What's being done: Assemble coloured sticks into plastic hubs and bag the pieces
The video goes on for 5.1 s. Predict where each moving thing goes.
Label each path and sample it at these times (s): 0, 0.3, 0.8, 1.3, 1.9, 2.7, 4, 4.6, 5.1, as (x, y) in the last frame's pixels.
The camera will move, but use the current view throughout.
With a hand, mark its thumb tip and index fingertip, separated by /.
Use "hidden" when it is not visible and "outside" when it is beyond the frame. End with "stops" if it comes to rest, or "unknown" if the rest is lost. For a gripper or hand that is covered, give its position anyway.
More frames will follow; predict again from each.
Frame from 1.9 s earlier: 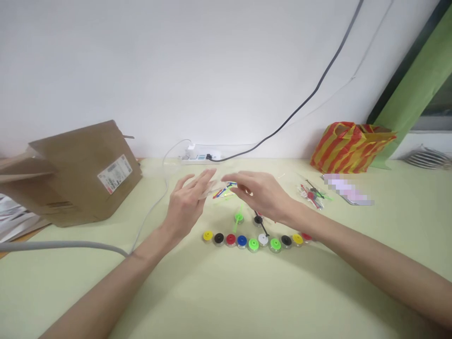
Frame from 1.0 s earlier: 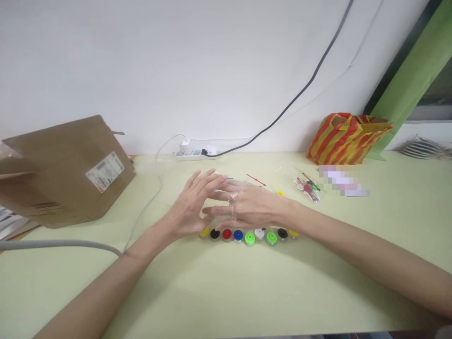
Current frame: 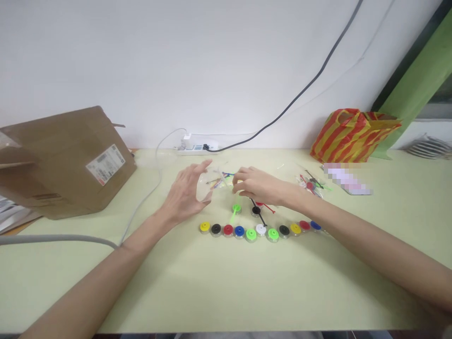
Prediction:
clear plastic bag: (208, 186) (207, 186) (206, 182) (211, 187) (200, 181) (205, 183) (195, 177) (207, 184) (212, 189)
green hub with green stick: (237, 208) (237, 207) (238, 165) (217, 195) hidden hidden hidden hidden (205, 199)
black hub with black stick: (256, 210) (256, 210) (256, 210) (256, 210) (256, 211) (242, 163) hidden hidden hidden
red hub with red stick: (260, 203) (260, 203) (260, 203) (260, 203) (260, 203) (260, 203) (251, 194) (238, 158) (221, 184)
left hand: (211, 191)/(212, 160) (210, 192)/(211, 162) (209, 189)/(207, 159) (217, 195)/(213, 161) (208, 187)/(199, 157) (208, 192)/(205, 160) (210, 181)/(195, 156) (220, 193)/(211, 164) (223, 201)/(220, 167)
right hand: (240, 193)/(235, 195) (241, 198)/(238, 202) (251, 160)/(249, 169) (233, 171)/(221, 174) (264, 199)/(249, 207) (253, 158)/(246, 164) (252, 200)/(258, 202) (240, 150)/(242, 159) (232, 183)/(221, 185)

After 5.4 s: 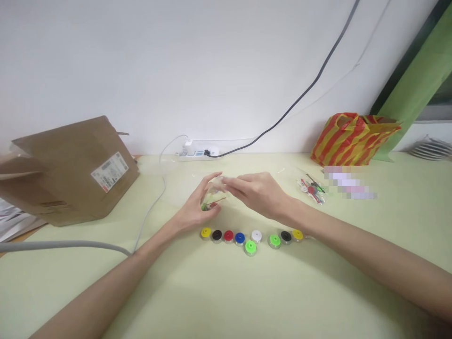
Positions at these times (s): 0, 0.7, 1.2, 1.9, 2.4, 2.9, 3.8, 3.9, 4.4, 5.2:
clear plastic bag: (213, 195) (203, 190) (206, 189) (212, 196) (210, 193) (212, 194) (204, 183) (208, 184) (210, 191) (213, 191)
black hub with black stick: hidden hidden hidden hidden hidden hidden (198, 187) (202, 190) (207, 195) (210, 198)
white hub with white stick: hidden hidden (233, 171) (220, 189) (215, 191) (212, 187) (207, 180) (210, 181) hidden hidden
blue hub with blue stick: (269, 198) (269, 198) (269, 198) hidden hidden hidden (265, 190) (263, 191) (245, 151) (236, 165)
left hand: (223, 206)/(223, 174) (215, 196)/(208, 165) (218, 202)/(210, 167) (218, 205)/(222, 176) (219, 200)/(218, 174) (219, 201)/(220, 182) (216, 189)/(212, 171) (218, 192)/(214, 172) (221, 200)/(222, 179) (223, 201)/(222, 178)
right hand: (229, 189)/(224, 189) (262, 198)/(263, 199) (239, 166)/(238, 171) (224, 192)/(227, 194) (225, 194)/(225, 200) (227, 193)/(202, 179) (262, 196)/(275, 193) (262, 194)/(272, 194) (247, 153)/(239, 152) (240, 163)/(231, 165)

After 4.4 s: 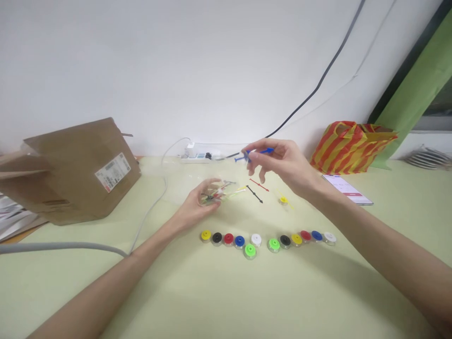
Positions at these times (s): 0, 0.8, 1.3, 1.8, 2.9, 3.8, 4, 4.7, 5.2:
clear plastic bag: (212, 193) (215, 193) (219, 195) (220, 197) (214, 190) (223, 196) (223, 197) (222, 197) (227, 199)
blue hub with blue stick: (248, 155) (239, 169) (239, 168) (238, 179) (208, 187) (216, 199) (216, 200) (214, 196) (215, 203)
yellow hub with yellow stick: (283, 201) (283, 201) (283, 201) (283, 201) (282, 193) (232, 184) (231, 188) (232, 200) (241, 201)
left hand: (223, 203)/(224, 182) (224, 204)/(224, 181) (226, 210)/(230, 185) (226, 209)/(230, 184) (228, 201)/(221, 182) (231, 212)/(230, 204) (233, 214)/(232, 204) (232, 210)/(230, 187) (228, 209)/(238, 199)
right hand: (249, 158)/(242, 156) (243, 167)/(234, 169) (244, 165)/(242, 168) (245, 177)/(240, 182) (274, 191)/(278, 193) (239, 181)/(238, 185) (239, 180)/(235, 186) (236, 175)/(228, 162) (232, 183)/(238, 190)

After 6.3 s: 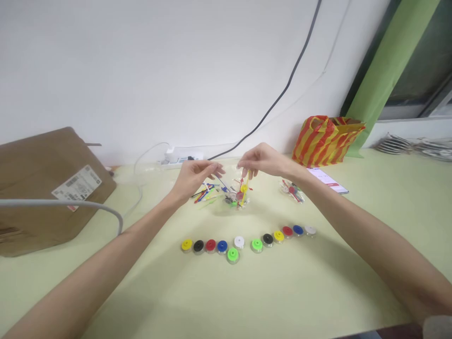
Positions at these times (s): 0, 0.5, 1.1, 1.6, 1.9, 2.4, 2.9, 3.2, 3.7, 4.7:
clear plastic bag: (234, 186) (236, 187) (235, 190) (235, 190) (233, 190) (230, 188) (222, 189) (227, 188) (228, 188) (229, 199)
red hub with red stick: (239, 196) (241, 198) (238, 199) (238, 200) (236, 200) (233, 196) (229, 195) hidden hidden hidden
blue hub with blue stick: (227, 189) (229, 189) (226, 189) (227, 190) (224, 189) (218, 190) (216, 190) (221, 190) (221, 191) (222, 199)
yellow hub with yellow stick: (244, 188) (246, 194) (244, 196) (244, 197) (242, 197) (237, 192) (234, 191) (238, 189) (239, 190) (240, 197)
left hand: (220, 165)/(224, 169) (234, 169)/(236, 173) (232, 169)/(235, 175) (234, 171)/(236, 178) (231, 170)/(232, 172) (219, 167)/(219, 167) (209, 171)/(213, 170) (205, 174)/(205, 176) (224, 173)/(223, 175) (223, 185)/(219, 186)
right hand: (237, 167)/(237, 171) (231, 158)/(231, 165) (231, 162)/(228, 153) (233, 157)/(231, 153) (236, 176)/(236, 169) (241, 170)/(240, 170) (241, 170)/(236, 171) (246, 169)/(239, 173) (237, 168)/(236, 167) (245, 178)/(244, 184)

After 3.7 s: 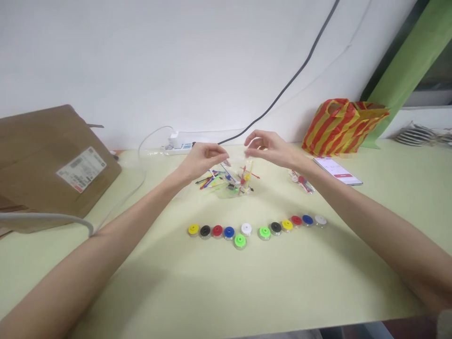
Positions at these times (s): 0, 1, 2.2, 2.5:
clear plastic bag: (236, 173) (236, 185) (297, 142) (291, 169)
left hand: (232, 157)/(230, 160) (231, 171)/(226, 171) (230, 153)/(225, 156) (231, 156)/(226, 160)
right hand: (246, 153)/(245, 152) (254, 164)/(252, 170) (300, 122)/(301, 126) (287, 160)/(288, 161)

